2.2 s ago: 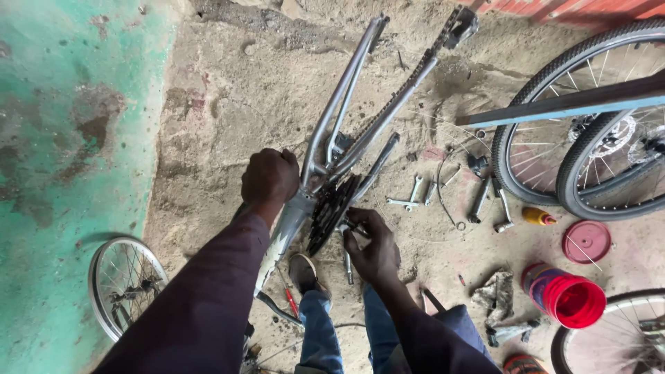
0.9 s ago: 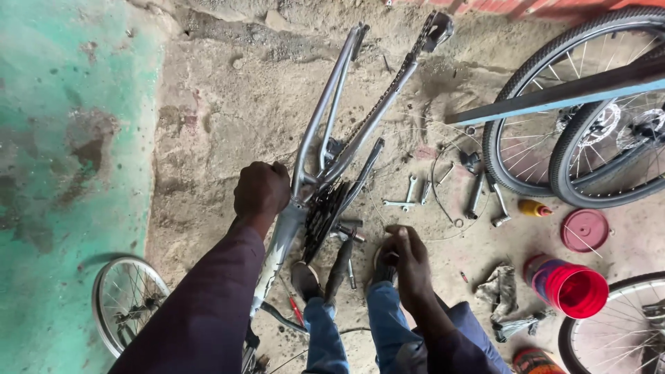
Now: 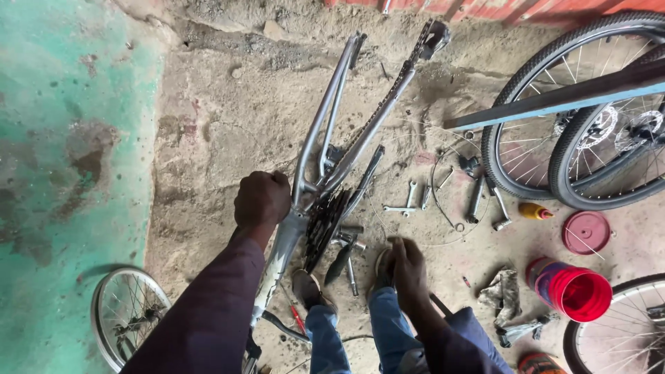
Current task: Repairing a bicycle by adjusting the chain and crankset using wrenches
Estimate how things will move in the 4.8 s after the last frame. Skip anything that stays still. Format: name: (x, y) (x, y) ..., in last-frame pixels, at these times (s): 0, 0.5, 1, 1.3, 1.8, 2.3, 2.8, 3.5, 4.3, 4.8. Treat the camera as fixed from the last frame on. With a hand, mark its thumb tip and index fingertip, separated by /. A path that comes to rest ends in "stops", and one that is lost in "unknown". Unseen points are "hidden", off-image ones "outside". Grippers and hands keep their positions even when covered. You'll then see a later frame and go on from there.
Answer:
ratchet wrench with black handle: (340, 260) (354, 233) (351, 230) (352, 228) (369, 218) (338, 269) (363, 243) (352, 262) (355, 242) (349, 241)
right hand: (396, 242)/(383, 243) (441, 149)/(419, 150) (391, 135)/(391, 124) (392, 211)/(392, 194) (389, 241)/(368, 267) (376, 239)/(383, 222) (379, 238)/(351, 252) (362, 241)/(353, 247) (359, 230)/(342, 226) (354, 232)/(361, 234)

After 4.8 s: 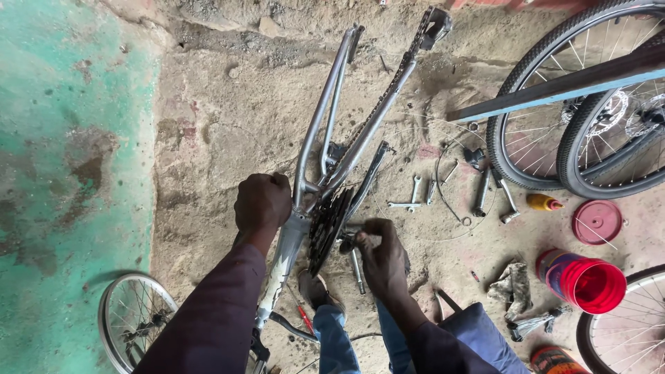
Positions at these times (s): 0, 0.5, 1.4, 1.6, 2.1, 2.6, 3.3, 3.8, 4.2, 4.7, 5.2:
ratchet wrench with black handle: (350, 242) (369, 212) (372, 214) (362, 245) (358, 240) (342, 270) (358, 263) (370, 210) (346, 260) (380, 212) (364, 219)
right hand: (356, 233)/(363, 234) (381, 229)/(366, 253) (383, 232)/(362, 251) (382, 256)/(360, 265) (344, 241)/(349, 232) (377, 251)/(362, 254) (344, 282)/(348, 267) (379, 170)/(381, 175) (342, 284)/(342, 273) (416, 207)/(419, 200) (375, 224)/(364, 203)

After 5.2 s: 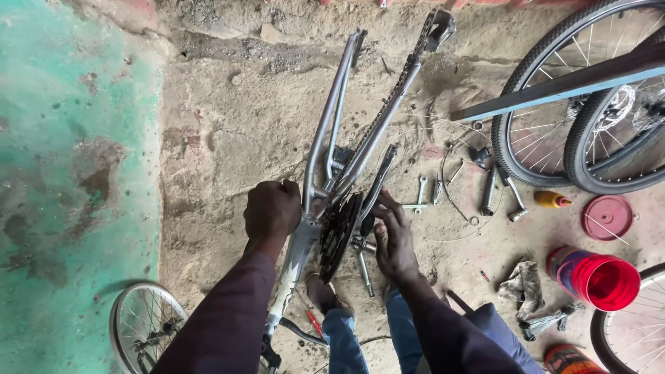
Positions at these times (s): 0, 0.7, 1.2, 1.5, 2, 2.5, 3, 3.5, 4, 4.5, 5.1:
ratchet wrench with black handle: (368, 223) (361, 248) (363, 235) (365, 225) (374, 221) (375, 226) (375, 215) (375, 211) (381, 202) (373, 211) (365, 212)
left hand: (289, 186)/(293, 200) (293, 182)/(293, 201) (288, 181)/(292, 195) (289, 180)/(291, 193) (246, 254)/(250, 270) (238, 245)/(247, 249) (247, 243)/(245, 254) (270, 238)/(260, 233) (265, 254)/(268, 265) (256, 242)/(259, 251) (256, 239)/(255, 257)
right hand: (380, 228)/(368, 207) (358, 242)/(352, 233) (362, 202)/(358, 218) (369, 191)/(359, 202) (378, 207)/(375, 194) (369, 215)/(381, 198) (374, 197)/(383, 195) (404, 166)/(394, 175) (418, 167)/(385, 181) (418, 174)/(400, 189) (368, 188)/(374, 189)

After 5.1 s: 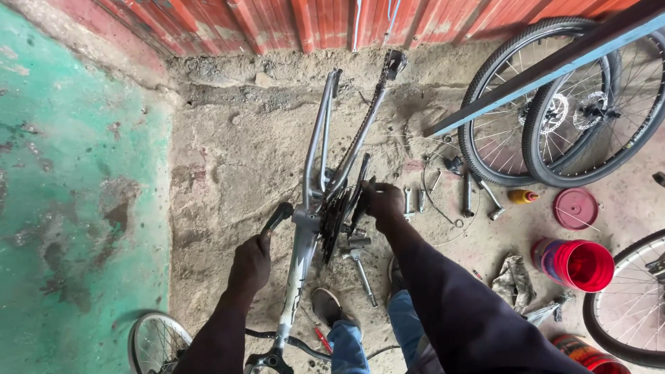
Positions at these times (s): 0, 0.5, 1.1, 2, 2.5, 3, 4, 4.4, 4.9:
ratchet wrench with black handle: (361, 208) (366, 210) (359, 219) (364, 217) (367, 213) (369, 215) (379, 213) (371, 215) (368, 208)
silver bicycle frame with crankset: (310, 215) (313, 218) (312, 220) (314, 218) (313, 217) (319, 222) (323, 235) (320, 225) (315, 221)
left hand: (268, 233)/(268, 252) (276, 226)/(266, 251) (276, 222)/(265, 247) (275, 222)/(262, 246) (272, 229)/(261, 251) (279, 240)/(269, 242) (285, 249)/(286, 258) (281, 239)/(284, 248) (277, 237)/(278, 251)
right hand: (360, 185)/(367, 188) (363, 192)/(367, 184) (357, 201)/(361, 195) (373, 200)/(374, 197) (370, 176)/(373, 188) (384, 170)/(371, 194) (405, 171)/(390, 186) (388, 164)/(376, 185) (366, 195)/(373, 189)

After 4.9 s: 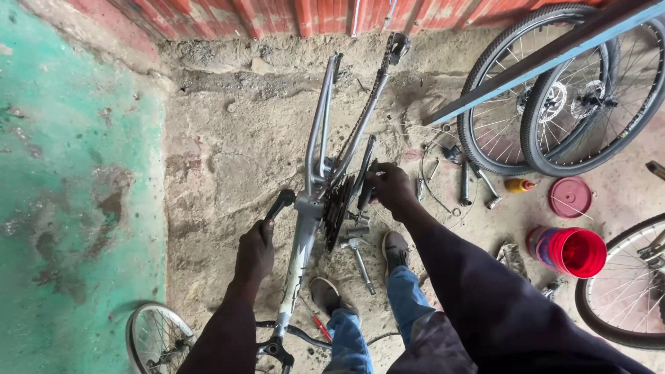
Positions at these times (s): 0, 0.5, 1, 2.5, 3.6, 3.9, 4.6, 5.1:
ratchet wrench with black handle: (367, 189) (369, 191) (367, 205) (367, 206) (368, 204) (373, 203) (376, 193) (373, 199)
silver bicycle frame with crankset: (312, 203) (312, 205) (314, 209) (316, 208) (315, 208) (321, 210) (318, 225) (317, 210)
left hand: (271, 220)/(272, 235) (268, 219)/(267, 243) (276, 211)/(260, 238) (277, 204)/(265, 217) (281, 221)/(273, 243) (281, 228)/(276, 244) (278, 242)/(279, 245) (278, 227)/(282, 234)
right hand: (365, 175)/(373, 169) (365, 185)/(371, 183) (365, 192)/(368, 185) (364, 189)/(374, 183) (388, 154)/(388, 159) (394, 155)/(380, 170) (379, 154)/(366, 172) (395, 180)/(391, 172)

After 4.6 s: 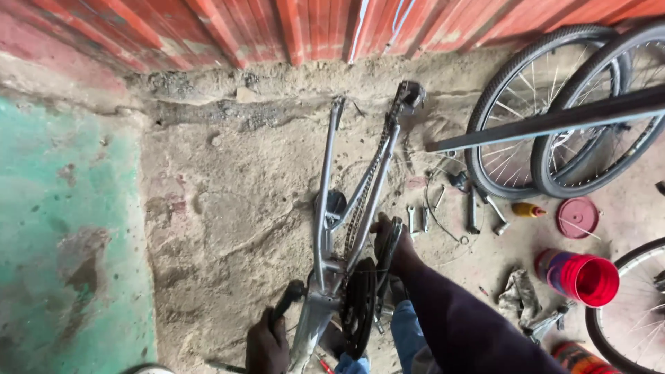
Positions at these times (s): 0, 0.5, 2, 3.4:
ratchet wrench with black handle: (387, 260) (386, 274) (395, 287) (375, 317)
silver bicycle frame with crankset: (324, 295) (323, 283) (322, 273) (322, 275)
left hand: (282, 321)/(283, 323) (282, 311)/(286, 316) (282, 301)/(286, 305) (283, 303)/(288, 307)
right hand: (386, 216)/(373, 235) (409, 252)/(403, 242) (436, 256)/(388, 284) (388, 317)/(364, 336)

